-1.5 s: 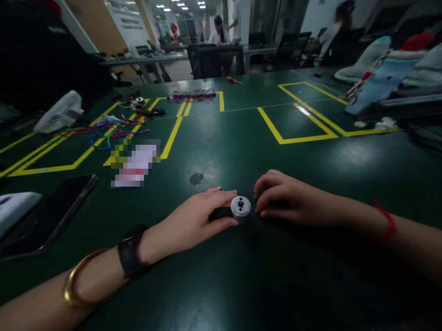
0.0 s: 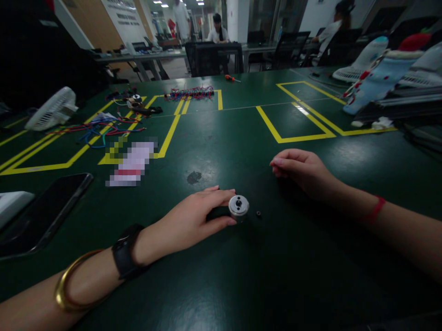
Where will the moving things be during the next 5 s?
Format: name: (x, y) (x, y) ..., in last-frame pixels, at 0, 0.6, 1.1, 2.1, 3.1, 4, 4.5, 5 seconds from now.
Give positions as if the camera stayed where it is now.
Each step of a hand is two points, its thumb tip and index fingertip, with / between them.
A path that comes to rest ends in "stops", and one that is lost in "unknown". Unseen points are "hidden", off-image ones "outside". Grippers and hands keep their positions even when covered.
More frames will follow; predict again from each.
small dark metal gear: (258, 214) (258, 214) (250, 191) (239, 203) (239, 203) (254, 201) (258, 214) (258, 214)
right hand: (273, 162)/(273, 165) (266, 207)/(262, 199) (257, 198)/(249, 190) (278, 148)/(276, 156) (258, 178)/(258, 182) (260, 205)/(255, 203) (264, 218)/(257, 215) (278, 156)/(277, 163)

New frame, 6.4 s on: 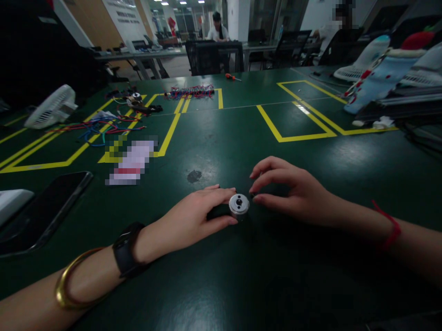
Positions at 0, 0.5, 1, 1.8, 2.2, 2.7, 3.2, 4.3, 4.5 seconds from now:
small dark metal gear: (251, 195) (239, 202) (239, 201) (239, 201) (238, 201) (257, 205) (258, 212) stops
right hand: (257, 203)/(252, 196) (252, 215)/(236, 200) (277, 155)/(277, 160) (263, 171)/(263, 173) (247, 208)/(236, 200) (263, 211)/(255, 208) (266, 216)/(254, 209) (265, 192)/(263, 188) (264, 217)/(259, 210)

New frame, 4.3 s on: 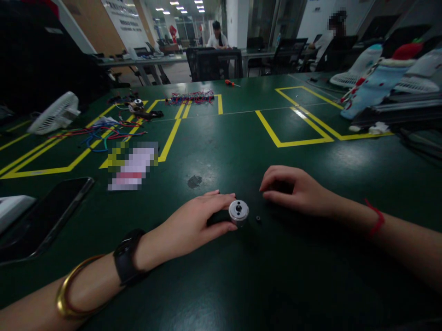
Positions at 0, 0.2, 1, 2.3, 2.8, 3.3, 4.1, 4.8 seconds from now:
small dark metal gear: (258, 219) (256, 217) (239, 210) (239, 210) (255, 209) (256, 217) (256, 217) (239, 210)
left hand: (233, 228)/(244, 199) (233, 228)/(244, 202) (234, 229)/(244, 205) (234, 228)/(244, 207) stops
right hand: (264, 198)/(263, 194) (263, 223)/(258, 216) (259, 188)/(261, 194) (254, 196)/(247, 191) (262, 214)/(255, 210) (265, 211)/(256, 206) (278, 158)/(277, 161) (244, 214)/(239, 207)

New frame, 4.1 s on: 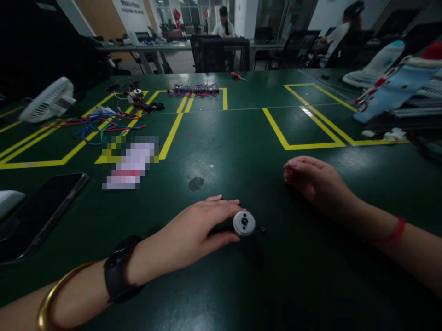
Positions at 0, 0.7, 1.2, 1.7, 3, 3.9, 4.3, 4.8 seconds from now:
small dark metal gear: (262, 230) (245, 222) (259, 212) (245, 221) (244, 220) (258, 203) (263, 228) (264, 229)
right hand: (289, 164)/(288, 167) (251, 229)/(246, 220) (263, 221)/(258, 215) (259, 233)/(243, 218) (270, 184)/(268, 187) (264, 209)/(260, 205) (270, 233)/(262, 229) (282, 175)/(280, 174)

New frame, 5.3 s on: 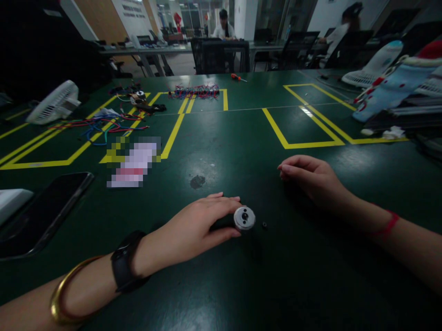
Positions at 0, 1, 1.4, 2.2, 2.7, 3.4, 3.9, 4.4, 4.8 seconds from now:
small dark metal gear: (264, 224) (248, 212) (245, 216) (244, 215) (244, 215) (244, 215) (255, 202) (262, 225) (263, 225)
right hand: (283, 168)/(281, 168) (255, 220)/(248, 212) (260, 230)/(244, 218) (272, 202)/(259, 189) (279, 165)/(275, 169) (265, 196)/(259, 194) (263, 208)/(257, 203) (269, 228)/(260, 226) (282, 170)/(278, 167)

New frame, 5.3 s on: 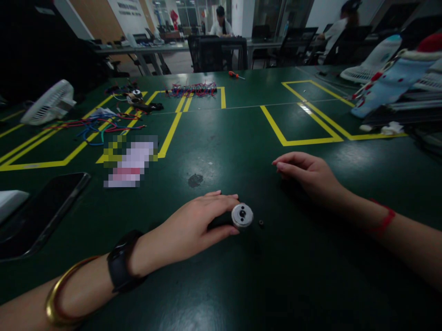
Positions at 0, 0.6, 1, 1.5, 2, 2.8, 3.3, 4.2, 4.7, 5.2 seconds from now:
small dark metal gear: (261, 222) (256, 210) (242, 214) (242, 213) (242, 213) (242, 213) (252, 201) (263, 222) stops
right hand: (278, 165)/(274, 164) (262, 215)/(257, 210) (253, 221)/(240, 211) (274, 174)/(270, 176) (277, 160)/(277, 163) (249, 220)/(241, 213) (258, 208)/(252, 202) (276, 209)/(263, 200) (283, 162)/(281, 164) (281, 165)/(280, 166)

